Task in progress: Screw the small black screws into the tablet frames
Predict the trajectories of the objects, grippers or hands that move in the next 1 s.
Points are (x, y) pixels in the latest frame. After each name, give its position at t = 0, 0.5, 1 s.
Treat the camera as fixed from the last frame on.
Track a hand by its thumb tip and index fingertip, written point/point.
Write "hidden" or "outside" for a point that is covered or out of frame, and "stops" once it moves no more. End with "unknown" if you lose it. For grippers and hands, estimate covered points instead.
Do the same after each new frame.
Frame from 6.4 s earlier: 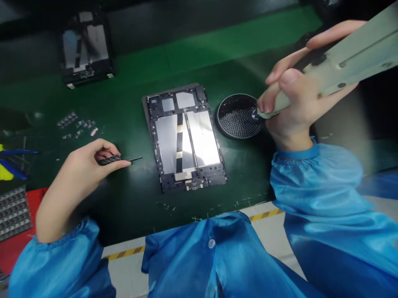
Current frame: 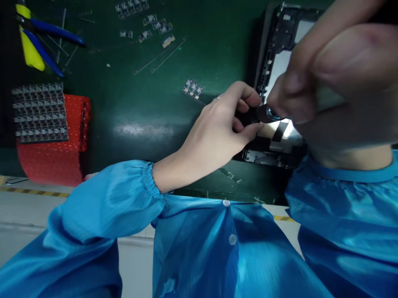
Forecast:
left hand: (254, 125)/(258, 111) (256, 124)/(244, 104) (271, 126)/(260, 110)

